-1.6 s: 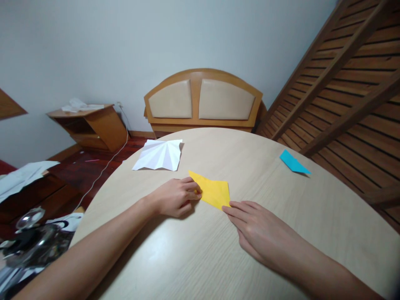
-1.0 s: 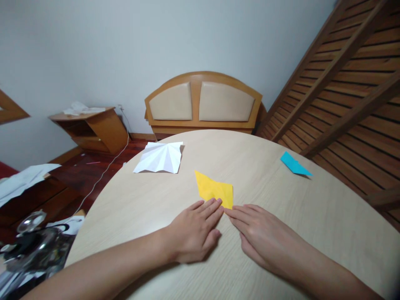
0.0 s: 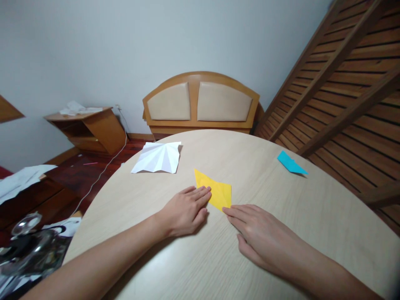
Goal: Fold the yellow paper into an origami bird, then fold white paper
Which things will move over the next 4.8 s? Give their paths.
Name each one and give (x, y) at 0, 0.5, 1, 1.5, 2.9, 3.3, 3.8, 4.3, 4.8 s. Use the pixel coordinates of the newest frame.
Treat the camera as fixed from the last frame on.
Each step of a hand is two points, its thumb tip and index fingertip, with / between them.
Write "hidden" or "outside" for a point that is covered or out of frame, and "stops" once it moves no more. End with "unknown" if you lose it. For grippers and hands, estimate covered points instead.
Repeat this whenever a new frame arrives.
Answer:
yellow origami paper: (215, 191) (215, 190) (217, 192) (220, 195) (225, 204) stops
left hand: (206, 212)/(214, 194) (211, 211)/(218, 195) (225, 228)/(222, 209) (222, 248)/(228, 223) (213, 229)/(223, 208) (216, 227)/(224, 207) (215, 237)/(227, 212) stops
right hand: (241, 233)/(222, 218) (240, 236)/(222, 218) (245, 234)/(233, 228) (247, 209)/(228, 203) (247, 220)/(230, 213) (243, 213)/(229, 213) (232, 209)/(232, 209) (230, 206)/(225, 201) (230, 204)/(228, 201)

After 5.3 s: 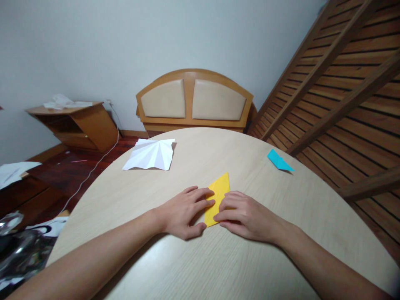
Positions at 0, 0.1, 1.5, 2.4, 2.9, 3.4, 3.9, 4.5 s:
yellow origami paper: (217, 199) (218, 198) (229, 198) (228, 199) (227, 199) (228, 199) (223, 201) (219, 204)
left hand: (205, 229)/(217, 205) (205, 229)/(217, 209) (207, 215)/(205, 217) (209, 208)/(207, 209) (209, 209)/(213, 209) (212, 217)/(222, 211) (217, 236)/(215, 226) (211, 228)/(222, 217)
right hand: (221, 221)/(217, 223) (220, 223)/(215, 225) (217, 214)/(215, 212) (224, 203)/(219, 208) (228, 201)/(222, 194) (231, 197)/(226, 194) (230, 199)/(226, 197) (225, 205)/(219, 205)

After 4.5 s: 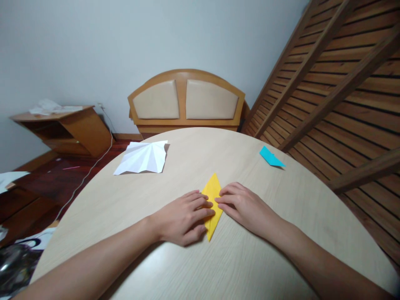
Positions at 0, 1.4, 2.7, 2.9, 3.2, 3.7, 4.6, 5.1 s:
yellow origami paper: (213, 203) (208, 199) (207, 198) (207, 198) (212, 204) stops
left hand: (206, 229)/(216, 217) (199, 220)/(211, 210) (199, 226)/(210, 208) (197, 225)/(209, 208) (200, 230)/(213, 214) stops
right hand: (219, 204)/(213, 205) (213, 215)/(208, 198) (214, 209)/(205, 194) (214, 204)/(205, 194) (215, 197)/(211, 197) (216, 197)/(215, 200) stops

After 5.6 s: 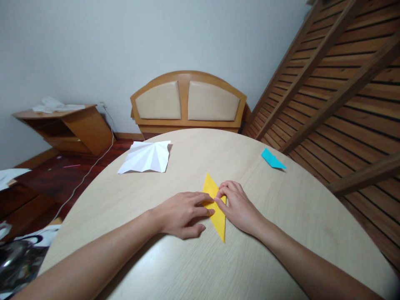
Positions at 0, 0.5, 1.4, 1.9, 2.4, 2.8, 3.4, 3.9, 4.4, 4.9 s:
yellow origami paper: (215, 204) (215, 204) (215, 204) (208, 198) stops
left hand: (204, 230)/(216, 215) (209, 232)/(214, 219) (212, 229)/(216, 214) (206, 221)/(211, 209) stops
right hand: (217, 197)/(218, 200) (218, 198)/(222, 201) (225, 203)/(222, 197) (221, 203)/(213, 192) (218, 197)/(216, 196) (216, 200)/(217, 195) (214, 221)/(215, 194) (217, 237)/(217, 192) (218, 206)/(215, 195) (217, 213)/(215, 200)

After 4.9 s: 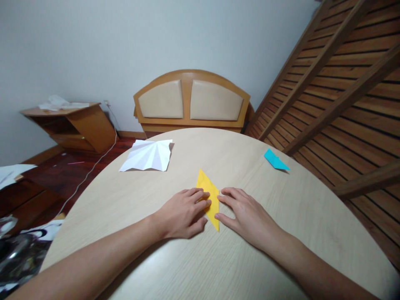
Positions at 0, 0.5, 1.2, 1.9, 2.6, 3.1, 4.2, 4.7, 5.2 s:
yellow origami paper: (209, 198) (210, 199) (210, 198) (210, 198) (211, 198) (210, 199) (210, 207) stops
left hand: (206, 221)/(212, 207) (206, 221)/(212, 207) (206, 221)/(212, 207) (206, 221)/(212, 207) (206, 221)/(212, 207) (206, 221)/(212, 207) (207, 210)/(212, 192) (206, 207)/(208, 190) (197, 212)/(209, 195)
right hand: (218, 214)/(216, 200) (218, 216)/(216, 208) (218, 214)/(218, 195) (218, 214)/(218, 198) (224, 243)/(222, 245) (230, 243)/(222, 236) (212, 209)/(208, 199) (215, 209)/(215, 204) (226, 214)/(223, 216)

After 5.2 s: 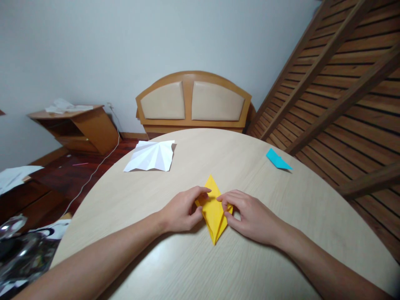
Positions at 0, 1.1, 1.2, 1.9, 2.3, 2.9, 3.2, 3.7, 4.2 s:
yellow origami paper: (213, 208) (216, 210) (215, 210) (215, 215) (219, 214) (224, 215) (224, 217) (226, 224) (228, 226)
left hand: (201, 212)/(211, 195) (204, 202)/(207, 200) (203, 201)/(208, 197) (202, 202)/(209, 195) (203, 194)/(206, 194) (212, 202)/(215, 199) (214, 204)/(216, 205) (214, 205)/(216, 209) (216, 207)/(212, 214)
right hand: (229, 213)/(226, 215) (225, 201)/(222, 200) (224, 200)/(220, 202) (222, 203)/(221, 202) (226, 202)/(225, 200) (222, 198)/(219, 194) (221, 197)/(218, 200) (220, 195)/(215, 197) (216, 199)/(216, 200)

